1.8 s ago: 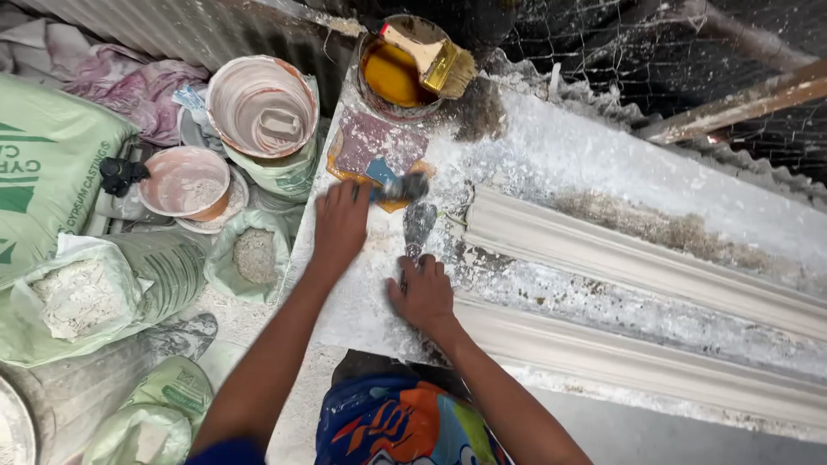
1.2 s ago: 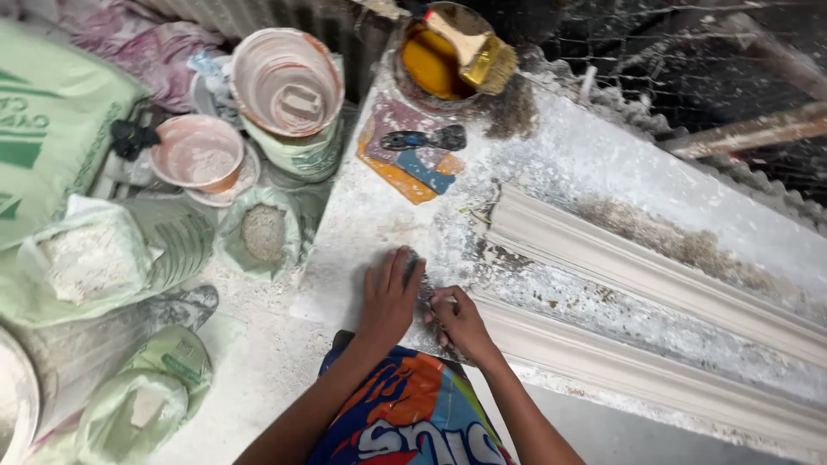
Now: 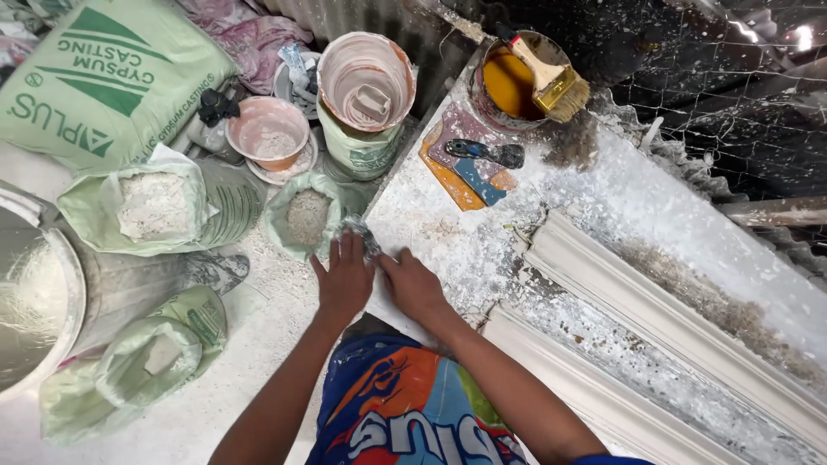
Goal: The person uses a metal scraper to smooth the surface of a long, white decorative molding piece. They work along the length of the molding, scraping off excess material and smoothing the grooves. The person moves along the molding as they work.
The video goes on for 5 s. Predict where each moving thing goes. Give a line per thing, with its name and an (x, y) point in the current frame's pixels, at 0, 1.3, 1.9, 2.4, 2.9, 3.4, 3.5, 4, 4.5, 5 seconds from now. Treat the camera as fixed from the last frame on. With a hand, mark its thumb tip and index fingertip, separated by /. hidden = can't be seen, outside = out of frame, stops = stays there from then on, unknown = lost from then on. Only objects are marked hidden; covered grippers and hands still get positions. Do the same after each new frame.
plaster-crusted metal scraper: (368, 245) (495, 300) (417, 305) (465, 366) (490, 363) (495, 372) (491, 373) (498, 368) stops
left hand: (370, 266)/(357, 235) (486, 320)/(483, 301) (424, 323)/(413, 308) (474, 389)/(475, 362) (479, 384)/(483, 359) (478, 396)/(484, 374) (475, 392)/(484, 370) (476, 389)/(490, 371) stops
right hand: (387, 277)/(380, 262) (529, 355)/(523, 345) (539, 356)/(529, 345) (543, 355)/(535, 341) (523, 349)/(520, 330) (515, 363)/(504, 353) (511, 357)/(502, 346) (526, 355)/(518, 342) stops

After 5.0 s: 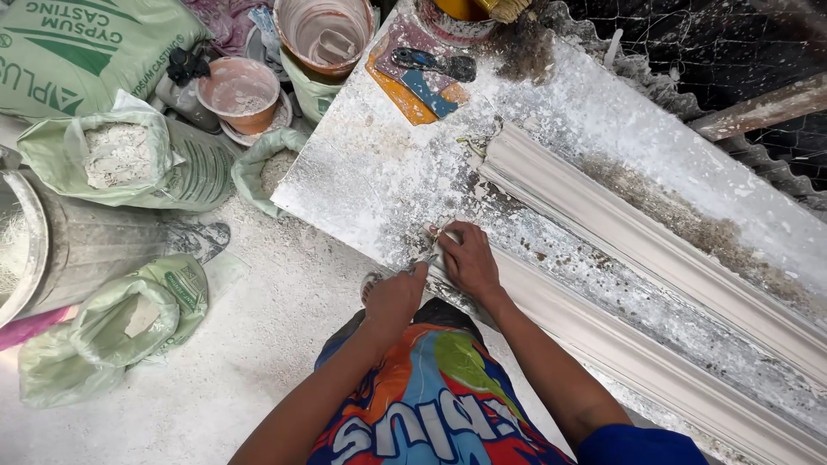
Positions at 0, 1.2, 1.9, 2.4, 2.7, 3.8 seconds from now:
left hand: (404, 288)/(412, 270) (402, 277)/(414, 261) (410, 274)/(422, 250) (404, 279)/(414, 258) stops
right hand: (442, 247)/(437, 237) (456, 244)/(456, 232) (452, 247)/(448, 238) (443, 246)/(447, 233) (445, 245)/(451, 240) (451, 241)/(454, 235)

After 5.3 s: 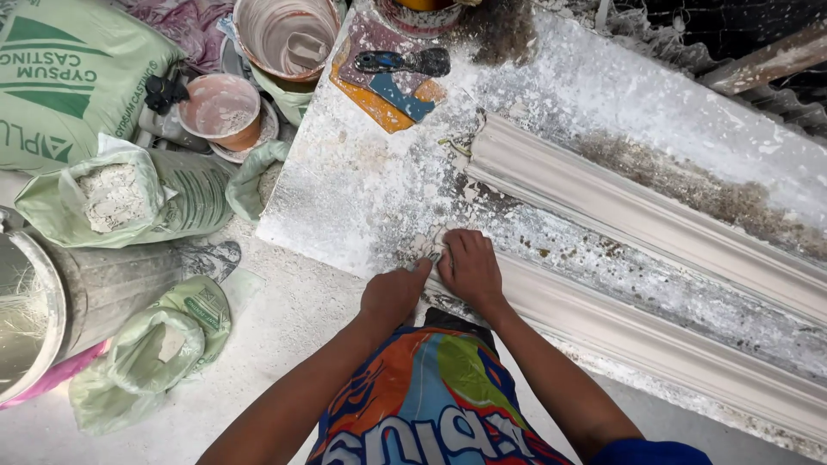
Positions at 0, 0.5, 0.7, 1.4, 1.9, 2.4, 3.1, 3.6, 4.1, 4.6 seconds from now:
plaster-crusted metal scraper: (424, 261) (429, 258) (423, 258) (425, 261) (432, 247) (436, 239) (434, 252) hidden hidden hidden
left hand: (407, 282)/(418, 265) (411, 277)/(421, 261) (402, 283)/(418, 260) (407, 282)/(415, 264) (419, 272)/(422, 256) (431, 261)/(431, 254) (417, 280)/(421, 264) (430, 267)/(432, 263) (416, 278)/(418, 267) (426, 262)/(428, 252)
right hand: (445, 250)/(444, 240) (440, 255)/(445, 252) (446, 255)/(452, 256) (447, 261)/(457, 269) (440, 253)/(456, 263) (441, 251)/(457, 263) (444, 259)/(460, 271) stops

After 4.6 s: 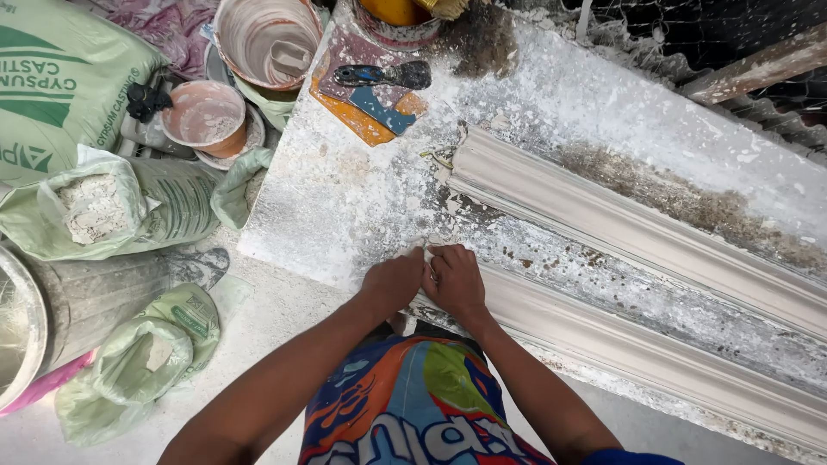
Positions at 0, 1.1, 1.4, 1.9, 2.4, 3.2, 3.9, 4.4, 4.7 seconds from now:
plaster-crusted metal scraper: hidden (382, 281) (372, 286) (365, 289) (342, 294) (394, 275) (427, 193) (422, 201) (422, 203)
left hand: (409, 269)/(412, 258) (380, 298)/(377, 291) (369, 302)/(366, 295) (359, 303)/(360, 294) (339, 309)/(337, 299) (390, 282)/(394, 262) (418, 218)/(421, 194) (416, 219)/(419, 204) (418, 220)/(420, 205)
right hand: (425, 264)/(438, 278) (421, 249)/(424, 236) (424, 242)/(426, 235) (438, 235)/(439, 227) (287, 197)/(282, 174) (500, 287)/(494, 281) (503, 232)/(495, 221) (417, 185)/(429, 177) (422, 171)/(429, 182)

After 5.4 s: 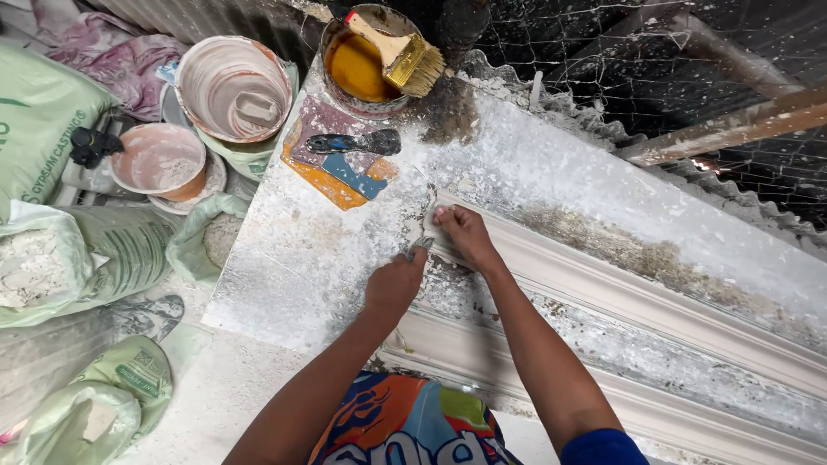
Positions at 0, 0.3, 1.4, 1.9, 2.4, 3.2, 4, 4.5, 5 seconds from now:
plaster-crusted metal scraper: (417, 249) (422, 251) (422, 245) (419, 241) (433, 221) hidden hidden hidden hidden
left hand: (407, 270)/(411, 253) (409, 275)/(413, 259) (417, 270)/(416, 245) (413, 268)/(412, 248) (425, 248)/(426, 239) (428, 235)/(427, 223) (421, 232)/(427, 225) (438, 229)/(431, 216) (425, 247)/(430, 221)
right hand: (440, 210)/(438, 223) (458, 220)/(453, 208) (450, 217)/(462, 225) (454, 215)/(464, 228) (461, 216)/(467, 227) stops

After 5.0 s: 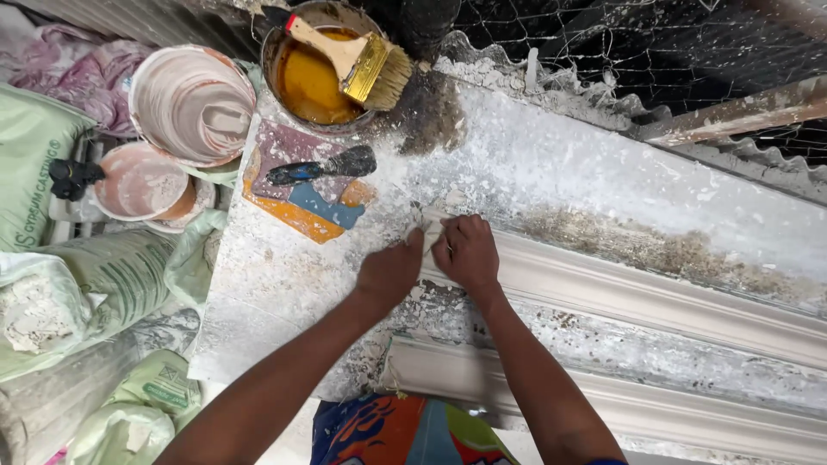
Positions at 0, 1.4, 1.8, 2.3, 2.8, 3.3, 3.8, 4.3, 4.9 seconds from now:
plaster-crusted metal scraper: hidden (420, 217) (376, 256) (394, 368) (478, 372) (482, 377) (453, 357) (447, 349) (445, 350)
left hand: (403, 263)/(409, 234) (416, 249)/(412, 220) (382, 256)/(370, 239) (387, 365)/(384, 352) (483, 375)/(450, 362) (465, 391)/(458, 362) (432, 360)/(429, 349) (423, 351)/(420, 347) (421, 351)/(419, 346)
right hand: (443, 234)/(446, 241) (445, 236)/(453, 247) (443, 235)/(449, 245) (494, 331)/(490, 335) (509, 415)/(491, 371) (505, 405)/(486, 372) (479, 379)/(456, 353) (471, 367)/(448, 341) (468, 370)/(445, 342)

